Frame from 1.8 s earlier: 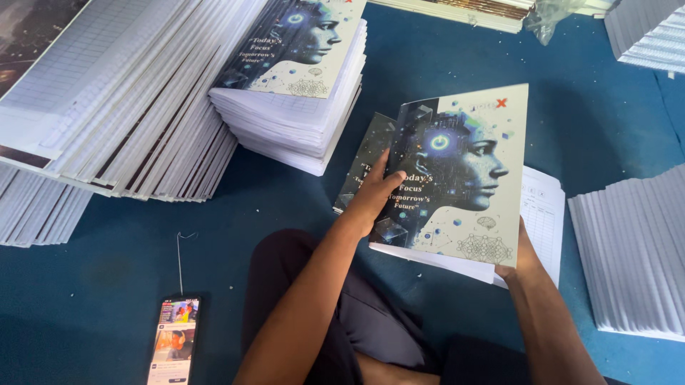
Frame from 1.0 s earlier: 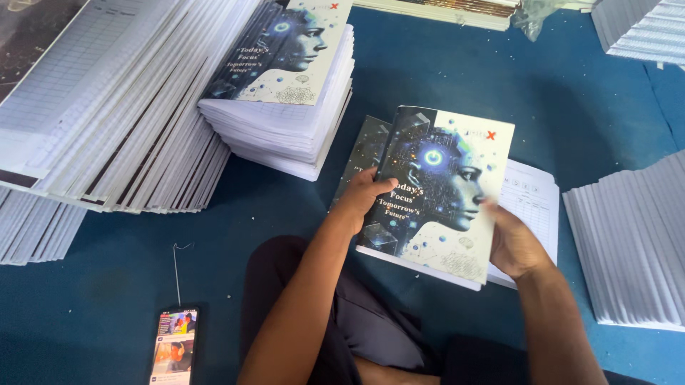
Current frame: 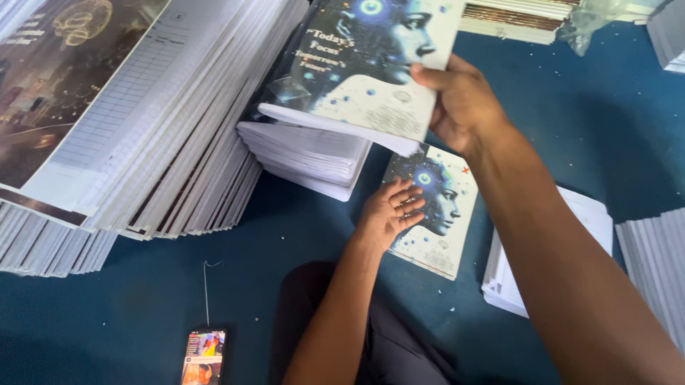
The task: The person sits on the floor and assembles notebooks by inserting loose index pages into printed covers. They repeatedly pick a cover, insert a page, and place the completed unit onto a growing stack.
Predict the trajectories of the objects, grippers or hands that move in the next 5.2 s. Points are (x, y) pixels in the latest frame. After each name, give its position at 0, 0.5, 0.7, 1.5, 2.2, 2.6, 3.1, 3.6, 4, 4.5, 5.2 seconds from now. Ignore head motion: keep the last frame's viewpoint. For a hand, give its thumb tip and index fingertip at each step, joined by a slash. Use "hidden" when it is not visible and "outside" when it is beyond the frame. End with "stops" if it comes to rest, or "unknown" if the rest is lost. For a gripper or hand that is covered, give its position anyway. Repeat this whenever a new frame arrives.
notebook with printed face cover: (364, 53) (325, 67) (323, 73) stops
folded index sheet: (514, 262) (514, 262) (514, 262) (514, 262) (514, 262) (514, 262) (586, 262) (583, 254) (561, 252) (530, 243) (540, 248)
left hand: (397, 179)/(410, 184) (398, 175)/(412, 180) (399, 175)/(414, 180) (404, 179)/(417, 184) (423, 202)/(431, 209) (477, 257)/(482, 251) (494, 309)/(521, 282) (517, 290)/(515, 259) (501, 255)/(494, 246) (454, 238)/(451, 239) (471, 243)/(457, 212)
right hand: (417, 68)/(410, 55) (356, 79)/(354, 72) (351, 89)/(352, 84) (350, 92)/(368, 114) (493, 179)/(488, 196) (541, 283)/(568, 276) (539, 306)/(598, 326) (541, 291)/(565, 272) (512, 295)/(526, 266) (527, 296)/(545, 278) outside

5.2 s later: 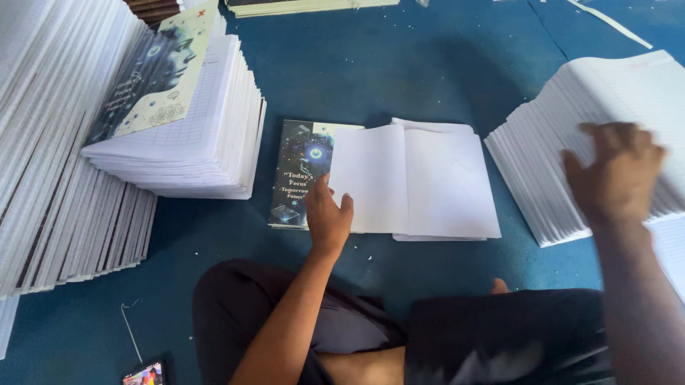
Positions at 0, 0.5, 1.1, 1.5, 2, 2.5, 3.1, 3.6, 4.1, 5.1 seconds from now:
folded index sheet: (407, 180) (406, 179) (406, 179) (406, 179) (406, 179) (406, 179) (372, 175) stops
bundle of lined pages: (637, 107) (649, 107) (627, 106) (632, 124) (589, 144) (497, 139) (464, 168) (464, 174) (458, 177) (453, 179)
left hand: (348, 197)/(328, 174) (397, 201)/(392, 188) (532, 150)/(546, 159) (583, 149)/(581, 141) (532, 164)/(536, 151) (445, 155)/(450, 136) (367, 187)/(353, 184) (334, 216)/(314, 201) (347, 215)/(311, 199) (355, 208)/(331, 197)
right hand: (565, 160)/(587, 140) (632, 163)/(656, 141) (592, 152)/(612, 143) (596, 168)/(603, 158) (620, 165)/(662, 154) (528, 158)/(530, 156) (484, 187)/(491, 177) (483, 190)/(491, 181) (479, 195)/(490, 186) (476, 193)/(484, 186)

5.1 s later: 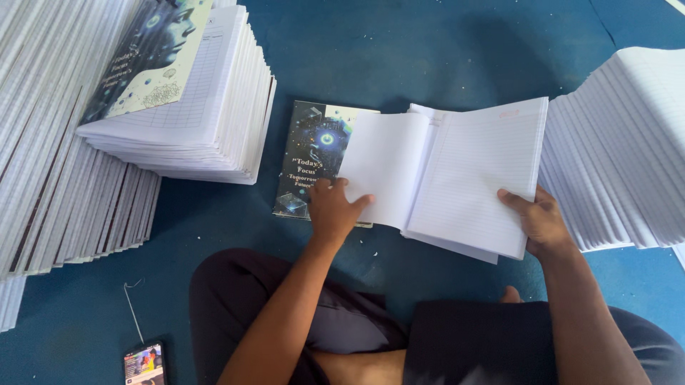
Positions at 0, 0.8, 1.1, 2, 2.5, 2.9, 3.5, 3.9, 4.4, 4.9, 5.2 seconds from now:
folded index sheet: (391, 169) (394, 165) (418, 157) (449, 177) (441, 177) (438, 180) (435, 181) (433, 181) (431, 181) (428, 180) (424, 184)
left hand: (370, 198)/(346, 185) (386, 208)/(378, 222) (385, 221)/(400, 191) (389, 181)/(395, 172) (391, 183)/(390, 166) (386, 177)/(396, 169) (383, 174)/(395, 166) (382, 173)/(393, 165) (384, 177)/(396, 177) (389, 182)/(402, 179) (388, 181)/(404, 175)
right hand: (502, 193)/(510, 185) (489, 192)/(501, 188) (488, 194)/(500, 188) (481, 194)/(476, 187) (469, 195)/(468, 188) (467, 192)/(467, 189) (463, 196)/(464, 188) (463, 195)/(466, 188) (454, 201)/(461, 187) (458, 192)/(450, 190) (477, 171)/(453, 182)

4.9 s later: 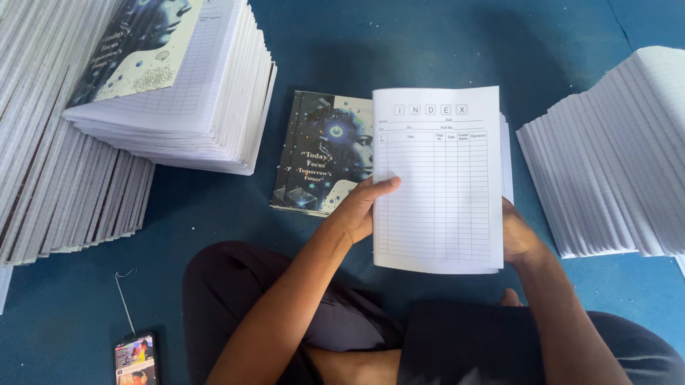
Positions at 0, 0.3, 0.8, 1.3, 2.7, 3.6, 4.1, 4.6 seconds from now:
printed face cover: (330, 153) (330, 153) (330, 153) (330, 153) (332, 160) (345, 160) (364, 163) (383, 163)
folded index sheet: (438, 180) (434, 184) (433, 182) (445, 181) (459, 190) (412, 129) (423, 101) (379, 66)
left hand: (398, 181)/(410, 177) (397, 180)/(412, 173) (395, 177)/(405, 177) (389, 182)/(383, 174) (348, 193)/(340, 195) (361, 208)/(354, 196) (296, 157)/(278, 133) (308, 164)/(303, 134)
right hand: (468, 193)/(458, 190) (491, 172)/(463, 182) (483, 188)/(467, 189) (466, 201)/(473, 185) (475, 208)/(486, 192) (387, 177)/(388, 166) (400, 172)/(393, 161) (406, 177)/(406, 165)

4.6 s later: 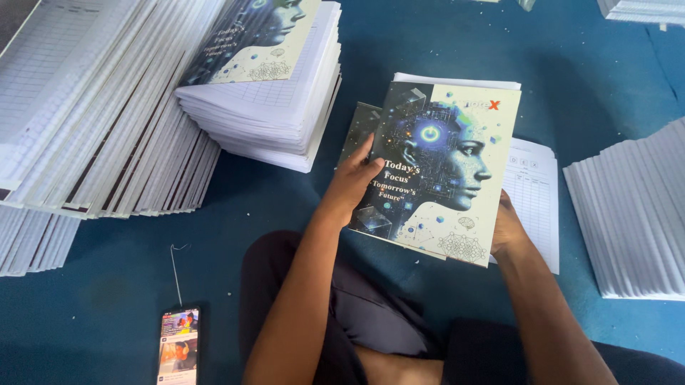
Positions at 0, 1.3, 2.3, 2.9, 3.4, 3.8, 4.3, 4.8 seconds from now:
printed face cover: (441, 173) (445, 167) (425, 176) (409, 58) (264, 1) (244, 20) (251, 33) (247, 38)
folded index sheet: (460, 82) (426, 248) (407, 252) (378, 150) (248, 65) hidden hidden hidden
left hand: (382, 162)/(377, 135) (389, 167)/(381, 138) (388, 174)/(390, 149) (350, 141)/(370, 145) (357, 140)/(375, 144) (362, 140)/(382, 145) (368, 139)/(387, 143) (369, 137)/(388, 143)
right hand: (466, 189)/(464, 178) (478, 187)/(467, 183) (463, 201)/(455, 185) (464, 92)/(454, 69) outside (276, 17)/(279, 5) (283, 45)/(287, 41) (280, 58)/(308, 80)

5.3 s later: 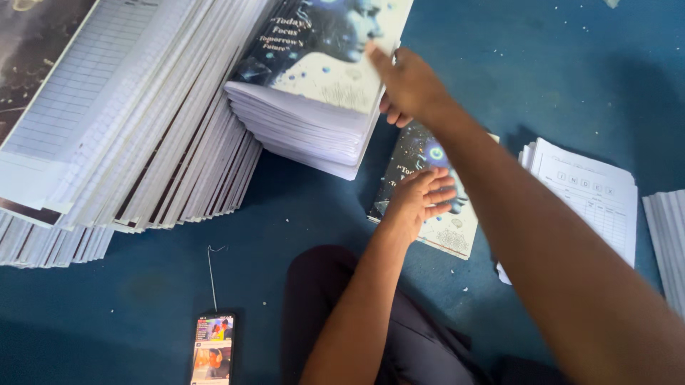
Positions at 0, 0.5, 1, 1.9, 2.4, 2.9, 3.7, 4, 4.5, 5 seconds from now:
folded index sheet: (586, 205) (586, 205) (586, 205) (601, 238) (600, 230) (568, 219) (560, 227) (564, 230) stops
left hand: (435, 169)/(446, 174) (457, 178)/(455, 187) (519, 252)/(524, 242) (536, 297)/(536, 267) (538, 244)/(530, 237) (493, 220)/(492, 214) (462, 215)/(440, 191) (473, 217)/(459, 192) (481, 221)/(466, 192) (570, 243)/(568, 231)
right hand: (370, 45)/(383, 66) (518, 98)/(508, 117) (586, 249)/(605, 249) (570, 289)/(615, 297) (560, 273)/(580, 249) (559, 268)/(572, 247) (612, 274)/(636, 260) outside outside outside

